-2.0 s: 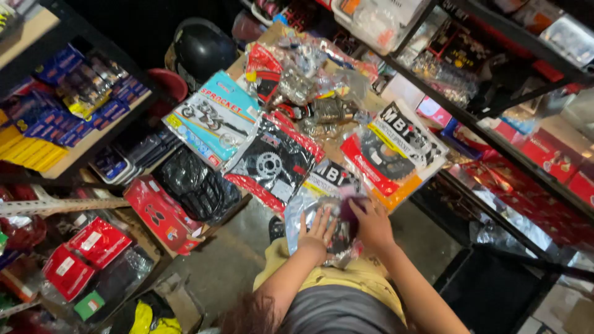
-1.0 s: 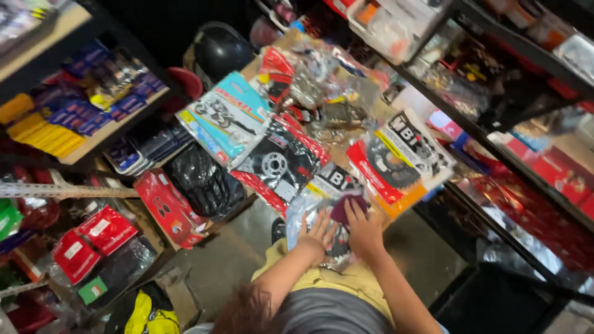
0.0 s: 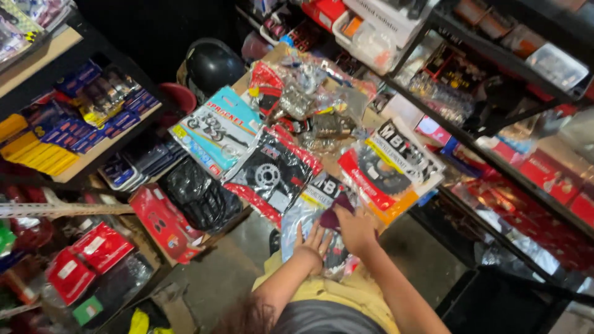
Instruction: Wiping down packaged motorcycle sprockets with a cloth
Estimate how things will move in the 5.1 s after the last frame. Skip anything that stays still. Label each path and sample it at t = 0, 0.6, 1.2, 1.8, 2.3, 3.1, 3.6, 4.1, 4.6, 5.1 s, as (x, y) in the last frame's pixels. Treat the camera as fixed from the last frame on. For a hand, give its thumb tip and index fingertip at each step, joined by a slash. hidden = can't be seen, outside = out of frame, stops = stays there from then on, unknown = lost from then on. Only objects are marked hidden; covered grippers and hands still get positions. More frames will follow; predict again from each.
maroon cloth: (337, 212) (339, 214) (350, 223) (347, 229) (349, 234) (349, 215) (349, 209) (350, 220) (344, 233) (349, 235)
left hand: (324, 256)/(328, 234) (330, 268)/(327, 232) (325, 268)/(330, 234) (328, 272)/(329, 236) (330, 274)/(327, 240) (329, 274)/(330, 233) (329, 271)/(331, 230) stops
right hand: (341, 224)/(337, 209) (346, 230)/(338, 209) (359, 245)/(350, 215) (350, 246)/(348, 220) (341, 254)/(347, 224) (344, 224)/(350, 199) (347, 218)/(349, 196) (352, 233)/(351, 205) (347, 245)/(351, 217) (350, 254)/(351, 223)

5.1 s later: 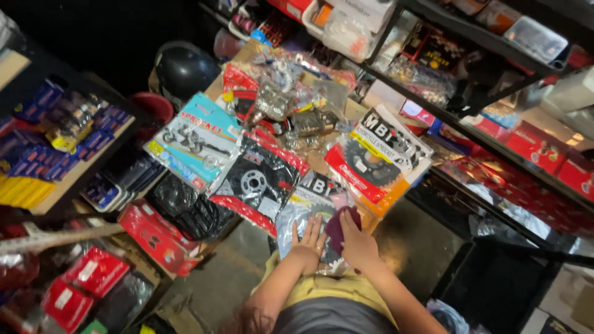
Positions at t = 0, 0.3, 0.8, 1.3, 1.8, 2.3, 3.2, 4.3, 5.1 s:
maroon cloth: (343, 228) (338, 208) (341, 212) (355, 239) (366, 269) (331, 215) (339, 222) (346, 229) (391, 263)
silver sprocket in clear-backed MBI bag: (314, 237) (313, 235) (314, 234) (316, 226) (320, 224) (315, 226) (314, 228) (313, 227) (317, 221)
left hand: (328, 265)/(323, 230) (329, 262)/(324, 225) (329, 258)/(324, 220) (331, 258)/(322, 217) (334, 258)/(322, 217) (330, 255)/(320, 222) (330, 260)/(318, 226) (329, 258)/(321, 217) (328, 255)/(330, 220)
right hand: (345, 247)/(343, 215) (340, 220)/(340, 193) (341, 224)/(345, 197) (351, 253)/(356, 221) (372, 279)/(370, 251) (331, 229)/(331, 206) (327, 243)/(344, 215) (336, 246)/(349, 215) (397, 268)/(401, 250)

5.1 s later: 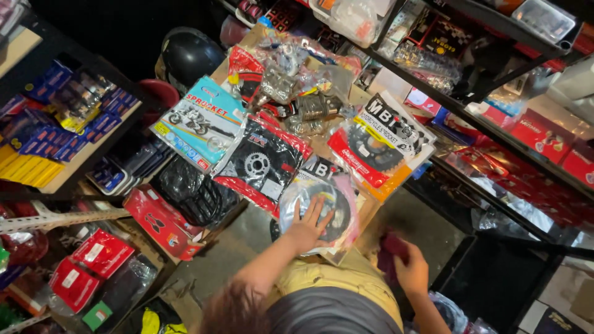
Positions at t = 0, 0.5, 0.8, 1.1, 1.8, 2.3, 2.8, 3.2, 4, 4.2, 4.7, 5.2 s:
maroon cloth: (392, 254) (379, 219) (338, 203) (334, 198) (336, 189) (338, 194) (337, 197) (343, 203) (328, 187) (332, 189) (330, 187) (342, 197)
silver sprocket in clear-backed MBI bag: (318, 212) (317, 216) (315, 207) (309, 203) (315, 210) (314, 209) (312, 208) (317, 207) (322, 210) (323, 207) (320, 209) (317, 214)
left hand: (329, 245)/(331, 210) (336, 234)/(313, 204) (319, 227)/(314, 198) (319, 238)/(311, 216) (321, 248)/(316, 216) (321, 244)/(315, 214) (321, 246)/(315, 214) (319, 240)/(319, 212) (324, 229)/(325, 213) (327, 235)/(323, 214) (328, 250)/(320, 214) (322, 254)/(319, 213)
right hand: (398, 259)/(401, 241) (373, 246)/(379, 216) (337, 223)/(336, 199) (315, 221)/(323, 196) (315, 200)/(327, 177) (317, 208)/(327, 184) (314, 210)/(324, 185) (331, 228)/(334, 198) (308, 199)/(312, 176) (316, 209)/(320, 185) (311, 202)/(317, 178) (321, 202)/(333, 181)

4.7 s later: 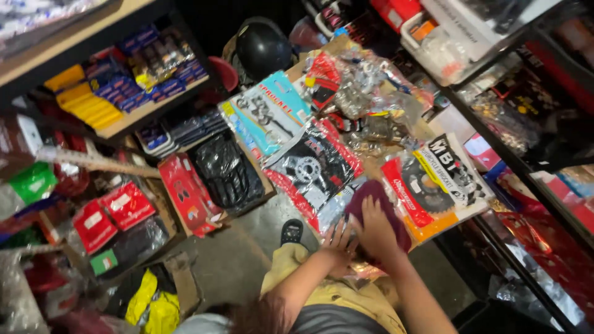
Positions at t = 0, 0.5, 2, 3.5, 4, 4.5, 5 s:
maroon cloth: (376, 213) (385, 227) (445, 239) (380, 249) (383, 250) (381, 239) (382, 250)
left hand: (355, 274)/(356, 237) (348, 276)/(356, 234) (363, 277)/(370, 231) (353, 266)/(358, 225) (340, 262)/(361, 235) (350, 261)/(355, 235) (343, 270)/(364, 232)
right hand: (353, 222)/(365, 201) (363, 225)/(379, 208) (417, 266)/(443, 247) (364, 267)/(381, 242) (361, 268)/(376, 244) (353, 250)/(371, 230) (366, 267)/(383, 244)

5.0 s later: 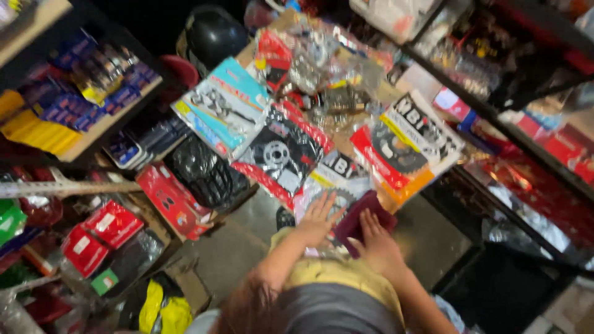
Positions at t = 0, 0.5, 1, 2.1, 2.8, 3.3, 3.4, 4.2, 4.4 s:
maroon cloth: (363, 221) (365, 219) (359, 230) (360, 203) (363, 212) (362, 221) (360, 214) (358, 201) (360, 212)
left hand: (329, 247)/(343, 207) (317, 245)/(337, 214) (338, 240)/(328, 203) (332, 238)/(324, 203) (329, 238)/(326, 193) (319, 241)/(319, 191) (327, 238)/(318, 190) (326, 237)/(311, 189) (329, 239)/(310, 187)
right hand: (350, 240)/(363, 214) (346, 226)/(361, 201) (351, 249)/(359, 221) (332, 214)/(338, 190) (347, 233)/(355, 204) (316, 248)/(320, 217) (321, 233)/(321, 202) (321, 202)/(328, 182) (333, 221)/(336, 198)

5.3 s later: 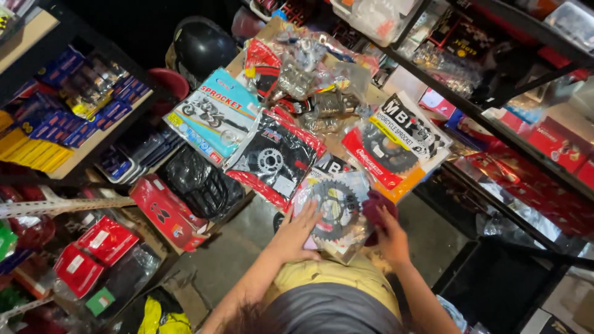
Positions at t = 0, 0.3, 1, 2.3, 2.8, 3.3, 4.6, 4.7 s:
maroon cloth: (379, 214) (392, 262) (398, 278) (398, 279) (402, 272) (412, 279) (421, 266) (420, 257)
silver sprocket in clear-backed MBI bag: (332, 211) (334, 210) (345, 221) (339, 209) (329, 207) (330, 210) stops
left hand: (318, 263)/(322, 210) (300, 236)/(319, 219) (333, 250)/(339, 243) (313, 204)/(314, 199) (312, 245)/(316, 251) (315, 259)/(322, 250) (348, 266)/(354, 269) (340, 252)/(337, 251)
right hand: (379, 231)/(378, 209) (411, 249)/(412, 256) (414, 273)/(409, 280) (413, 278)/(412, 280) (418, 256)/(418, 259) (422, 268)/(421, 277) (432, 247)/(435, 248) (432, 233)/(435, 234)

